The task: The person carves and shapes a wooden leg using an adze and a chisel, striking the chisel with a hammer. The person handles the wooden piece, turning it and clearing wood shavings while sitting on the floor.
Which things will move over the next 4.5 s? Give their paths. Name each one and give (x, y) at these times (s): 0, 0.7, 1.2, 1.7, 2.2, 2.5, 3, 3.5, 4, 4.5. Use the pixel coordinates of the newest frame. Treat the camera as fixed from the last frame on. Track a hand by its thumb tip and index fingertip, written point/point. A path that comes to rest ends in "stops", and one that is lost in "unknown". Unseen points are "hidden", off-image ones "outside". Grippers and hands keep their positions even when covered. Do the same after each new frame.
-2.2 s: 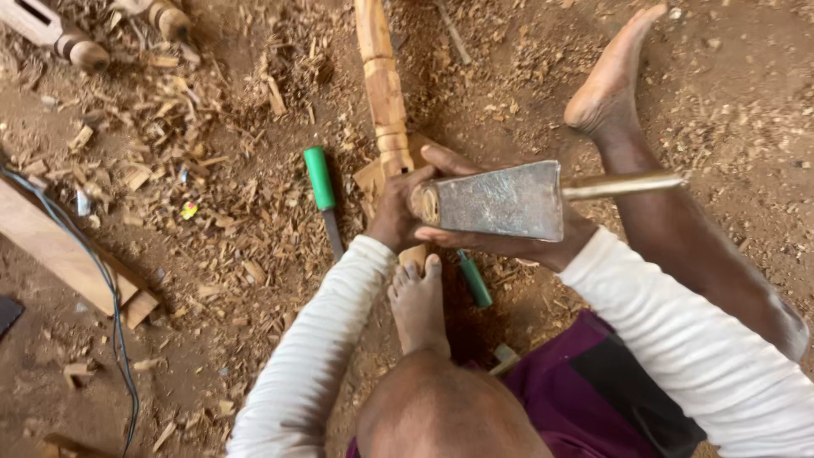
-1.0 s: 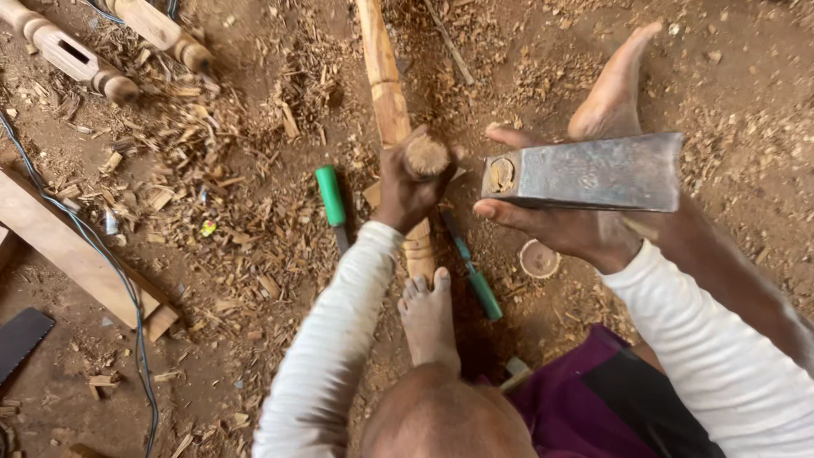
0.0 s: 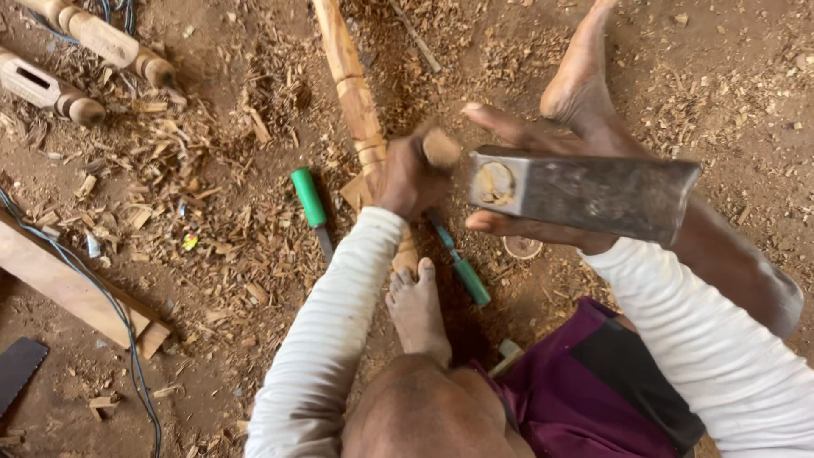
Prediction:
adze hammer with steel head and wooden handle: (572, 191) (617, 179) (639, 163) (619, 182) (633, 187) (638, 188) (632, 191) (632, 191) (627, 184) (618, 192)
wide chisel with dark green handle: (436, 151) (279, 181) (275, 227) stops
narrow chisel with bright green handle: (314, 219) (314, 219) (305, 189) (364, 171) (427, 199) (428, 202) (379, 150) (427, 204) (396, 138) (373, 100)
left hand: (459, 169)/(451, 142) (310, 187)/(260, 163) (328, 197)/(304, 188) (382, 178)/(370, 177) (431, 213)/(412, 213) (430, 216)/(415, 219) (391, 146)/(387, 142) (431, 212)/(425, 212) (402, 157)/(394, 152) (372, 76)/(369, 83)
right hand: (475, 216)/(486, 128) (580, 188)/(580, 145) (623, 165)/(611, 141) (584, 186)/(585, 143) (592, 194)/(591, 147) (598, 196)/(597, 154) (597, 203)/(593, 165) (599, 200)/(595, 160) (586, 197)/(581, 156) (584, 206)/(583, 159)

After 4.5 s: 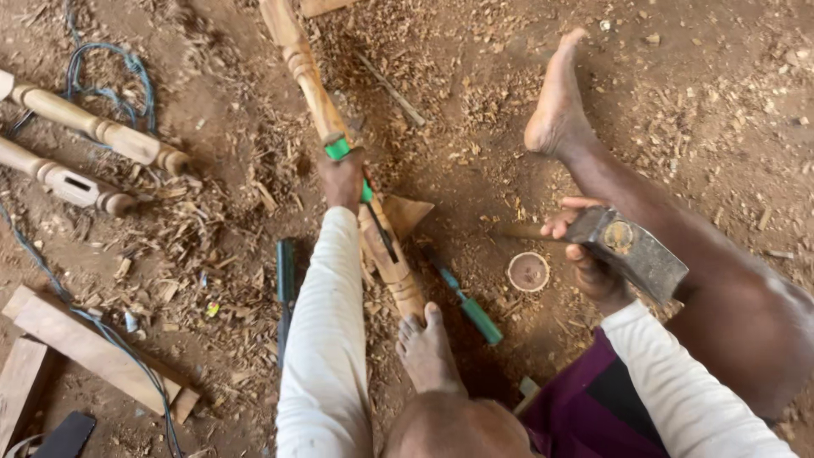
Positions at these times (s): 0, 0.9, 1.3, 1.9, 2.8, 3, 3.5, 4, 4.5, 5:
adze hammer with steel head and wooden handle: (608, 239) (611, 242) (606, 242) (610, 240) (591, 222) (603, 231) (604, 235) (607, 230) (613, 235) (606, 243)
narrow chisel with bright green handle: (360, 186) (341, 185) (354, 249) (358, 256) (406, 310) (420, 311) (346, 280) (341, 257) (413, 280) (407, 262)
left hand: (366, 155)/(364, 161) (351, 143)/(351, 148) (379, 227)/(369, 230) (388, 235)/(378, 243) (444, 333)/(441, 322) (439, 336)/(439, 319) (391, 286)/(388, 289) (381, 238)/(364, 239) (425, 257)/(415, 262) (430, 247)/(416, 247)
right hand: (573, 257)/(570, 208) (570, 248)/(569, 205) (567, 255)/(563, 209) (572, 253)/(571, 207) (558, 238)/(557, 195) (567, 245)/(566, 199) (566, 246)/(564, 202) (568, 243)/(568, 204) (577, 248)/(577, 204) (569, 255)/(570, 211)

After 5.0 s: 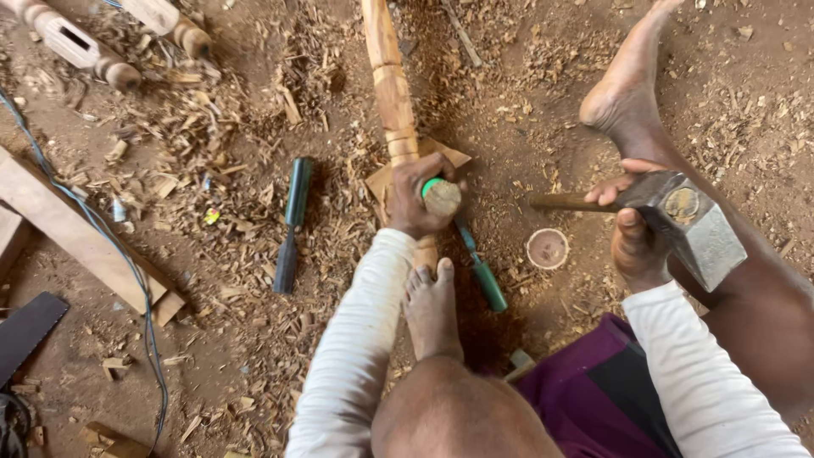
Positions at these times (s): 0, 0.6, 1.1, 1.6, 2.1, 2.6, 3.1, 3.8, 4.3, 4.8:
adze hammer with steel head and wooden handle: (668, 210) (663, 219) (678, 210) (688, 203) (680, 201) (673, 206) (678, 214) (681, 190) (685, 186) (676, 183)
narrow chisel with bright green handle: (435, 192) (409, 106) (382, 124) (380, 193) (408, 159) (415, 130) (362, 106) (398, 154) (402, 154) (413, 120)
left hand: (464, 181)/(448, 178) (428, 75)/(424, 81) (405, 103)/(404, 104) (394, 193)/(383, 197) (446, 135)/(427, 147) (440, 115)/(431, 116) (391, 78)/(381, 84) (430, 130)/(418, 139) (436, 129)/(422, 135) (436, 86)/(428, 81)
right hand: (625, 215)/(631, 169) (613, 237)/(625, 181) (622, 229)/(629, 183) (645, 217)/(647, 166) (642, 217)/(645, 168) (634, 220)/(637, 172) (623, 220)/(634, 169) (641, 204)/(647, 163) (643, 204)/(651, 157) (641, 201)/(648, 156)

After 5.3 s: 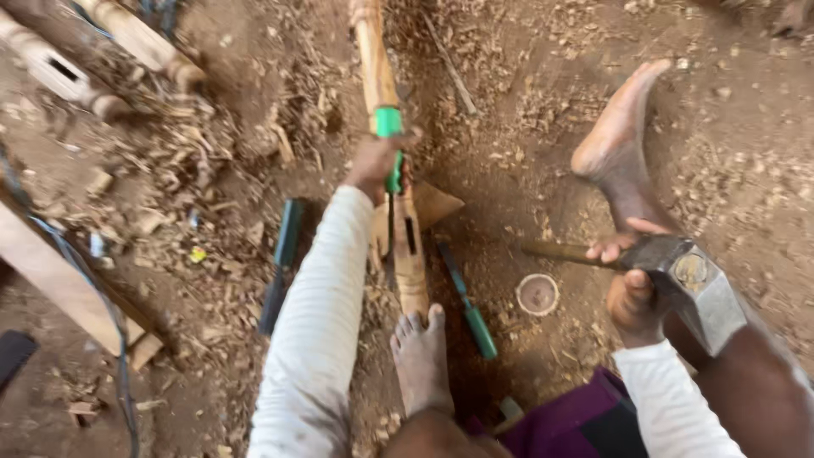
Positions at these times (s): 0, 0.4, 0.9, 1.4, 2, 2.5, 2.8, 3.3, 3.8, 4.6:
adze hammer with steel head and wooden handle: (672, 267) (669, 280) (668, 274) (666, 267) (600, 261) (638, 306) (651, 400) stops
narrow chisel with bright green handle: (390, 176) (369, 233) (366, 236) (346, 240) (322, 272) outside stops
turned wooden leg with mortises: (402, 178) (402, 178) (402, 178) (402, 178) (402, 178) (402, 178) (402, 178) (420, 241) (415, 223) (406, 215)
left hand: (410, 138)/(402, 144) (382, 231)/(367, 227) (377, 241)/(366, 240) (367, 242)/(357, 239) (340, 264)/(307, 257) (287, 292)/(274, 239) (323, 434)/(320, 349) (559, 421)/(536, 331) outside/(468, 411) outside/(462, 387)
right hand: (632, 278)/(636, 232) (627, 284)/(630, 236) (630, 281)/(632, 231) (622, 271)/(625, 226) (535, 256)/(536, 257) (505, 271)/(517, 272) (440, 309)/(451, 284) (420, 346)/(446, 291) (425, 346)/(439, 305) (420, 345)/(438, 298)

